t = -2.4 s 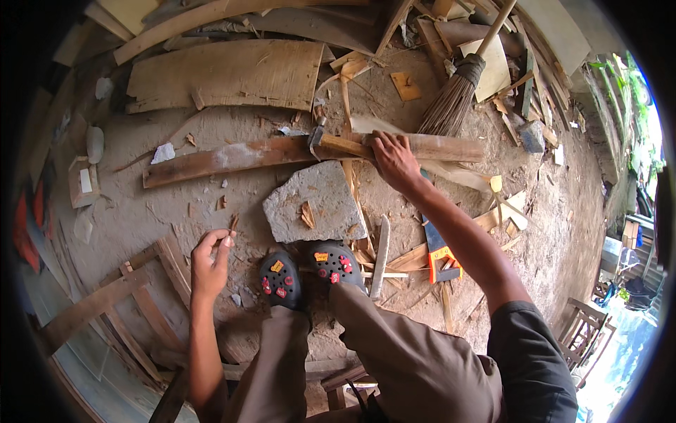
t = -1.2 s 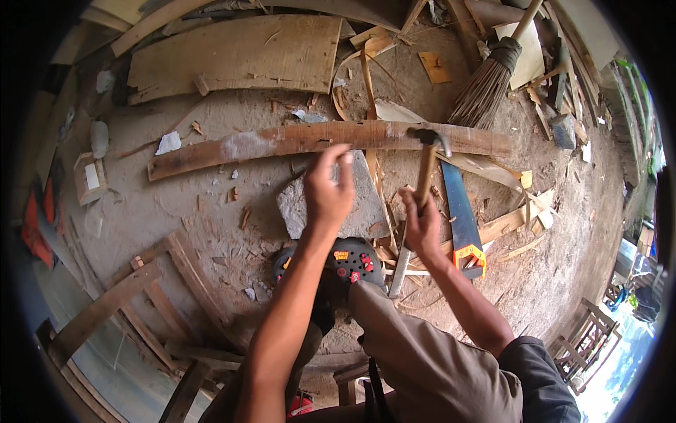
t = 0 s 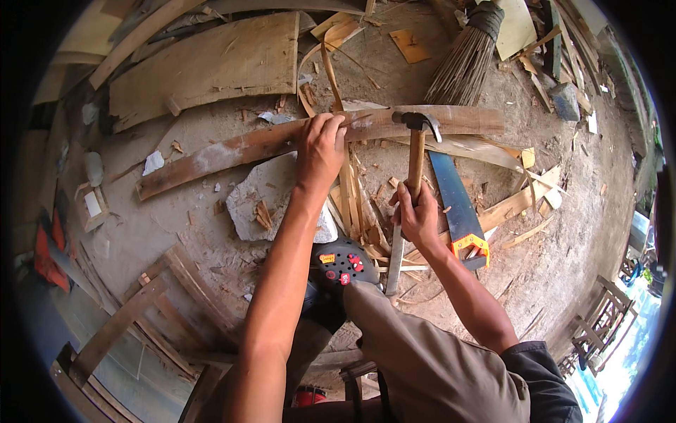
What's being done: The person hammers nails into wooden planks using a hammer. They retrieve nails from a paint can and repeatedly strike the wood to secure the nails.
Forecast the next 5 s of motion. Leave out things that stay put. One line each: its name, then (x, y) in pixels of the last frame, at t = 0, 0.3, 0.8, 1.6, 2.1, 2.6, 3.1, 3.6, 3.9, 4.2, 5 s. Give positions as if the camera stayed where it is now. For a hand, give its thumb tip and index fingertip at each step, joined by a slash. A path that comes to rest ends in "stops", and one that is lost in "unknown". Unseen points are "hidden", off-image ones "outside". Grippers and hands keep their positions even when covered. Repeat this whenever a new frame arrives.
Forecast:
claw hammer with wooden handle: (416, 154) (417, 156) (407, 143) (399, 151) (399, 158) (393, 156) (395, 157) (385, 158) (409, 152) (405, 155) (382, 160)
thin rusty nail: (358, 118) (354, 118) (357, 117) (355, 128) (356, 133) (353, 130) stops
left hand: (342, 129)/(341, 118) (341, 139)/(337, 120) (342, 128)/(342, 122) (341, 134)/(337, 133) (340, 138)/(337, 137) (337, 136)/(337, 132) (337, 136)/(337, 134) (336, 140)/(337, 134) (335, 149)/(338, 137) (333, 138)/(335, 129) (338, 139)/(340, 135)
right hand: (400, 186)/(402, 191) (400, 188)/(401, 193) (394, 177)/(397, 182) (389, 185)/(397, 188) (392, 192)/(400, 192) (388, 191)/(395, 189) (387, 192)/(397, 190) (386, 194)/(394, 193) (402, 182)/(403, 194) (397, 187)/(401, 195) (379, 192)/(391, 192)

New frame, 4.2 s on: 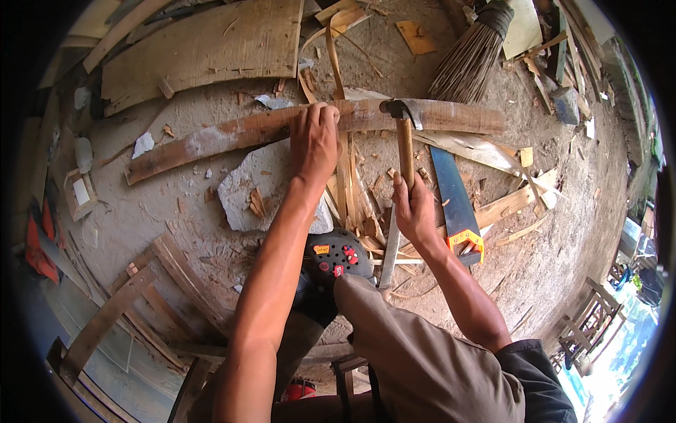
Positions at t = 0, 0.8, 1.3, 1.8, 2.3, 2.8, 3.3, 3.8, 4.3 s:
claw hammer with wooden handle: (406, 147) (382, 150) (384, 149) (387, 152) (379, 143) (377, 150) (383, 151) (391, 144) (394, 145)
left hand: (332, 126)/(334, 117) (337, 127)/(340, 123) (338, 126)/(337, 125) (336, 130)/(338, 122) (338, 155)/(336, 121) (341, 152)/(336, 121) stops
right hand: (396, 178)/(399, 187) (378, 184)/(389, 184) (382, 181)/(391, 180) (379, 181)/(389, 182) (379, 176)/(389, 177) (375, 182)/(382, 184) (381, 182)/(386, 183) (384, 177)/(392, 180) (380, 174)/(388, 177)

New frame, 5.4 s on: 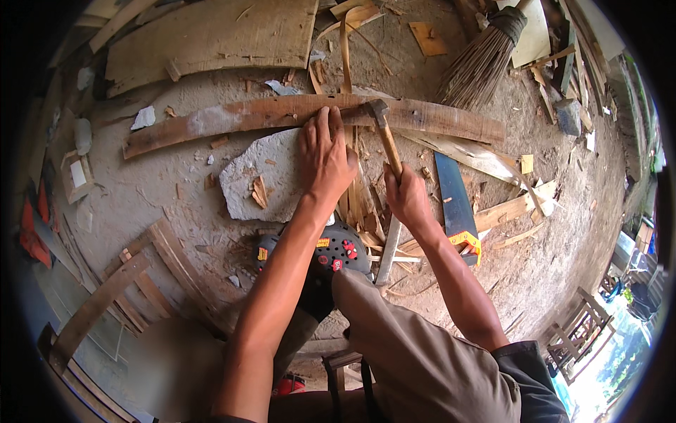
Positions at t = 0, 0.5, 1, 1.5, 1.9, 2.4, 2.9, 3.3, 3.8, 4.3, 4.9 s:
claw hammer with wooden handle: (388, 142) (379, 140) (408, 138) (389, 139) (379, 144) (393, 138) (393, 137) (395, 130) (391, 135) (387, 134) (389, 142)
left hand: (346, 146)/(334, 108) (346, 145)/(336, 109) (345, 146)/(333, 111) (349, 143)/(338, 109) (346, 144)/(340, 113) (345, 144)/(338, 113) (345, 144)/(340, 116) (345, 144)/(342, 119) (348, 145)/(346, 120) (347, 142)/(340, 119) (345, 140)/(335, 115)

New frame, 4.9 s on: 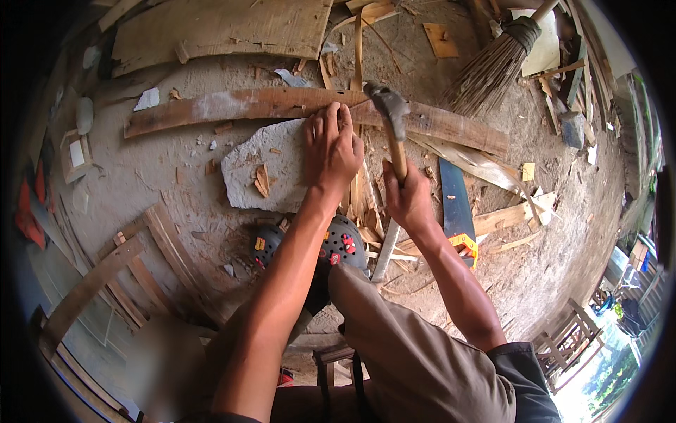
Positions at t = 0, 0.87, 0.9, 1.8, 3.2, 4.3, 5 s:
claw hammer with wooden handle: (396, 140) (392, 134) (390, 133) (398, 127) (409, 120) (424, 120) (395, 126)
left hand: (352, 134)/(344, 108) (356, 139)/(344, 107) (355, 139)/(343, 106) (355, 135)/(341, 99) (349, 141)/(343, 98) (350, 140)/(340, 97) (354, 133)/(339, 91)
right hand: (386, 169)/(395, 172) (388, 165)/(395, 176) (386, 163)/(394, 174) (391, 161)/(395, 170) (402, 155)/(405, 170) (421, 148)/(418, 169) (391, 156)/(399, 169)

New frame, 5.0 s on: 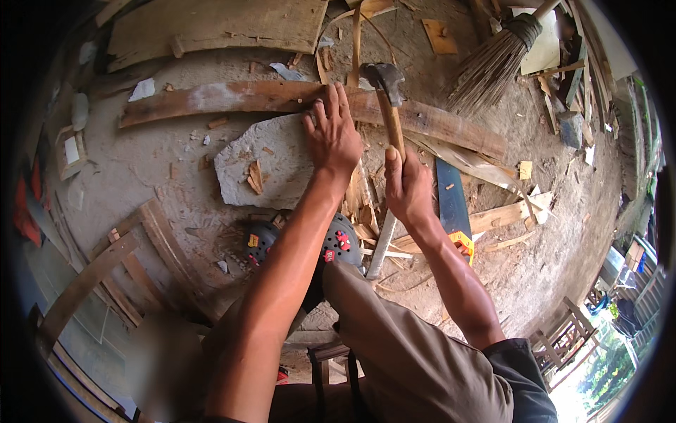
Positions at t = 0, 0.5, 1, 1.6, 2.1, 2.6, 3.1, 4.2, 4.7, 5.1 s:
claw hammer with wooden handle: (392, 121) (392, 116) (410, 137) (382, 158) (169, 363) (142, 303) (170, 285) (181, 284) (175, 301) (167, 283)
thin rusty nail: (357, 92) (360, 95) (364, 99) (246, 226) (176, 293) (142, 330) (161, 314) (169, 311) stops
left hand: (350, 128)/(336, 85) (349, 128)/(335, 83) (352, 129)/(349, 100) (252, 231)/(244, 232) outside/(204, 422) (150, 328)/(149, 318) (163, 309)/(161, 306) (170, 309)/(168, 306) stops
right hand: (388, 151)/(395, 165) (392, 145)/(398, 161) (411, 164)/(411, 185) (381, 178)/(366, 203) (229, 371)/(282, 336) (179, 323)/(182, 294) (185, 305)/(192, 297) (190, 307)/(201, 305) (181, 306)/(195, 310) (175, 300)/(188, 304)

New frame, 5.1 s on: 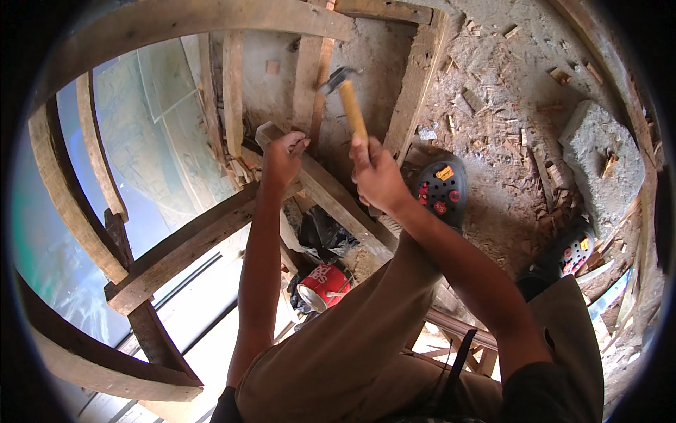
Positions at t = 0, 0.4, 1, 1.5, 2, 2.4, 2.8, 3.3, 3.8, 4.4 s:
claw hammer with wooden handle: (353, 113) (331, 137) (344, 121) (356, 109) (361, 114) (336, 143) (346, 135) (336, 131) (355, 118) (347, 138)
left hand: (307, 141)/(303, 137) (303, 143)/(301, 139) (304, 145)/(301, 141) (306, 145)/(302, 140) (306, 144)/(303, 139) (307, 147)/(304, 142) (306, 147)/(304, 142) (306, 149)/(304, 144) (306, 152)/(302, 149) (261, 208)/(272, 209)
right hand: (350, 142)/(354, 159) (344, 152)/(346, 174) (341, 152)/(348, 170) (349, 141)/(350, 163) (350, 147)/(353, 167) (348, 153)/(353, 176) (355, 157)/(355, 180) (344, 152)/(349, 176) (348, 150)/(353, 168) (354, 157)/(358, 180)

